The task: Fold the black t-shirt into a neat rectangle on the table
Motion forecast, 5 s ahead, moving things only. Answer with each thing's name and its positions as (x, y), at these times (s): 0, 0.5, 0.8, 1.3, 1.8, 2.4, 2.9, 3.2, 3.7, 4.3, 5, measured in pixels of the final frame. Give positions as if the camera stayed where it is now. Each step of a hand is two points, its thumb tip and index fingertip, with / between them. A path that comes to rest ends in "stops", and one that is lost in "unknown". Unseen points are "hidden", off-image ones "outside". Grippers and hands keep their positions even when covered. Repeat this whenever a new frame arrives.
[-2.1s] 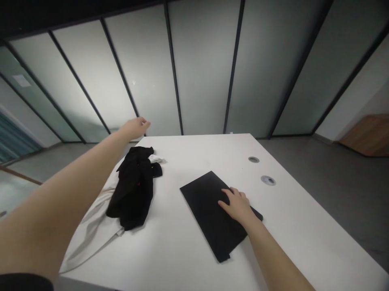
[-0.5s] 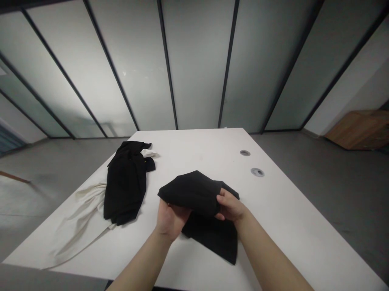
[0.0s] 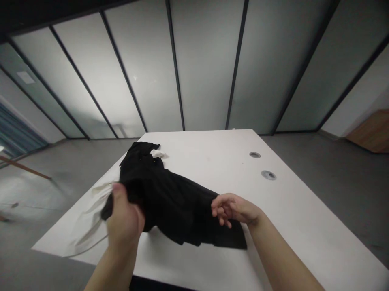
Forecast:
black Nike t-shirt: (173, 206) (155, 182) (147, 172) (127, 182) stops
right hand: (229, 206)/(213, 207) (221, 198)/(208, 197) (211, 193)/(207, 192) (212, 193)/(210, 192) (212, 192)/(210, 192) (206, 195)/(205, 184) (201, 193)/(203, 182) stops

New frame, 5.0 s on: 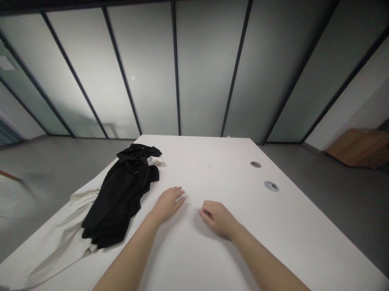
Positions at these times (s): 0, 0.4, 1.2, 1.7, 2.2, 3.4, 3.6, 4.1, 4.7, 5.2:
black Nike t-shirt: (121, 192) (121, 192) (122, 188) (144, 189) (182, 205) (191, 231) (192, 209) (191, 212) (193, 219) (190, 244)
left hand: (182, 198)/(184, 193) (150, 181)/(144, 174) (144, 179)/(135, 174) (176, 187)/(177, 182) (193, 228)/(184, 229) (185, 203)/(171, 210) (163, 185)/(151, 188) (172, 190)/(171, 191) (158, 184)/(157, 181) (160, 216)/(168, 211)
right hand: (201, 211)/(205, 219) (203, 210)/(210, 218) (204, 210)/(214, 218) (204, 210)/(213, 218) (210, 199)/(211, 201) (222, 189)/(220, 191) (245, 180)/(244, 181) (239, 190)/(235, 190) (256, 183)/(251, 183) (242, 205)/(246, 207)

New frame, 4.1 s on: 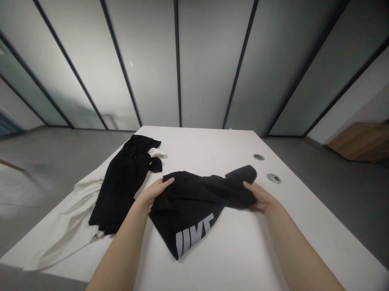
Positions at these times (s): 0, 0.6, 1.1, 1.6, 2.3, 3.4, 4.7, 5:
black Nike t-shirt: (194, 202) (197, 209) (194, 232) (200, 177) (202, 166) (204, 171) (211, 176) (210, 177)
left hand: (175, 181)/(174, 182) (161, 175)/(160, 172) (164, 205)/(172, 201) (161, 169)/(159, 165) (203, 208)/(204, 205) (162, 169)/(163, 170) (183, 178)/(182, 172) (178, 176)/(178, 173)
right hand: (242, 182)/(238, 181) (260, 175)/(254, 175) (245, 195)/(248, 198) (249, 171)/(247, 166) (215, 195)/(206, 189) (231, 178)/(230, 180) (275, 174)/(260, 172) (250, 176)/(230, 176)

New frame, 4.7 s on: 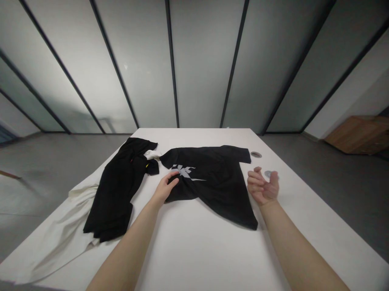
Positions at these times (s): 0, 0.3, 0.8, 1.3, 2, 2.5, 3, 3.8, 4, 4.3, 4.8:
black Nike t-shirt: (208, 176) (207, 177) (205, 175) (205, 173) (207, 177) (211, 186) (211, 201) (208, 188) (208, 193) (206, 204) (206, 203)
left hand: (180, 179)/(179, 174) (174, 178)/(175, 174) (170, 183)/(169, 174) (173, 180)/(172, 174) (169, 188)/(171, 180) (179, 181)/(179, 185) (198, 208)/(197, 204) (191, 183)/(189, 171) (191, 190)/(189, 178) (197, 206)/(194, 198) (181, 178)/(178, 171)
right hand: (273, 172)/(258, 170) (247, 174)/(227, 176) (225, 185)/(223, 180) (237, 181)/(248, 177) (248, 188)/(242, 183) (229, 192)/(227, 182) (216, 201)/(217, 201) (199, 184)/(203, 173) (202, 192)/(206, 179) (204, 202)/(204, 196) (224, 180)/(227, 171)

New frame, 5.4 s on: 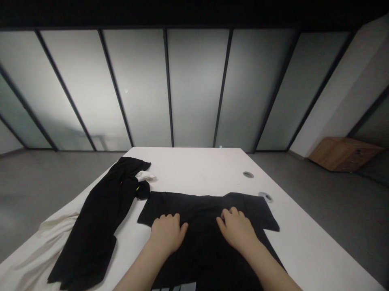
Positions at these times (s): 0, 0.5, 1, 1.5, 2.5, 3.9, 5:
black Nike t-shirt: (205, 251) (204, 247) (202, 245) (202, 248) (202, 257) (203, 261) (205, 260)
left hand: (185, 223)/(178, 223) (173, 201)/(170, 192) (163, 196)/(160, 189) (161, 199)/(160, 189) (179, 200)/(175, 204) (173, 193)/(174, 184) (167, 192)/(162, 191)
right hand: (219, 217)/(222, 219) (218, 204)/(219, 193) (221, 198)/(224, 192) (227, 205)/(220, 190) (209, 208)/(216, 215) (218, 198)/(218, 184) (230, 197)/(235, 192)

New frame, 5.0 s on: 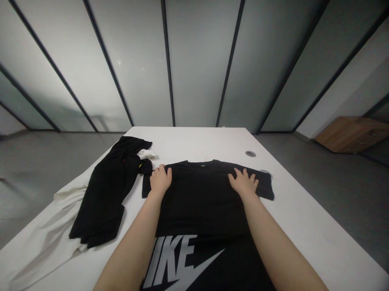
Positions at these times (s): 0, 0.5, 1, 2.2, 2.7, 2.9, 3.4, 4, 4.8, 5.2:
black Nike t-shirt: (204, 225) (206, 223) (204, 219) (203, 220) (202, 205) (203, 206) (203, 208) (203, 207) (206, 208) (209, 209)
left hand: (169, 169)/(164, 168) (166, 172)/(161, 168) (186, 177)/(181, 168) (189, 185)/(183, 174) (180, 170)/(174, 162) (174, 171)/(170, 164) (174, 171)/(171, 164) (176, 171)/(171, 163) (166, 170)/(161, 166) (157, 168)/(153, 165)
right hand: (230, 174)/(236, 169) (233, 172)/(239, 168) (208, 176)/(214, 168) (210, 185)/(215, 175) (217, 169)/(222, 163) (233, 171)/(237, 166) (197, 186)/(200, 174) (214, 175)/(217, 167) (231, 171)/(229, 168) (225, 177)/(230, 169)

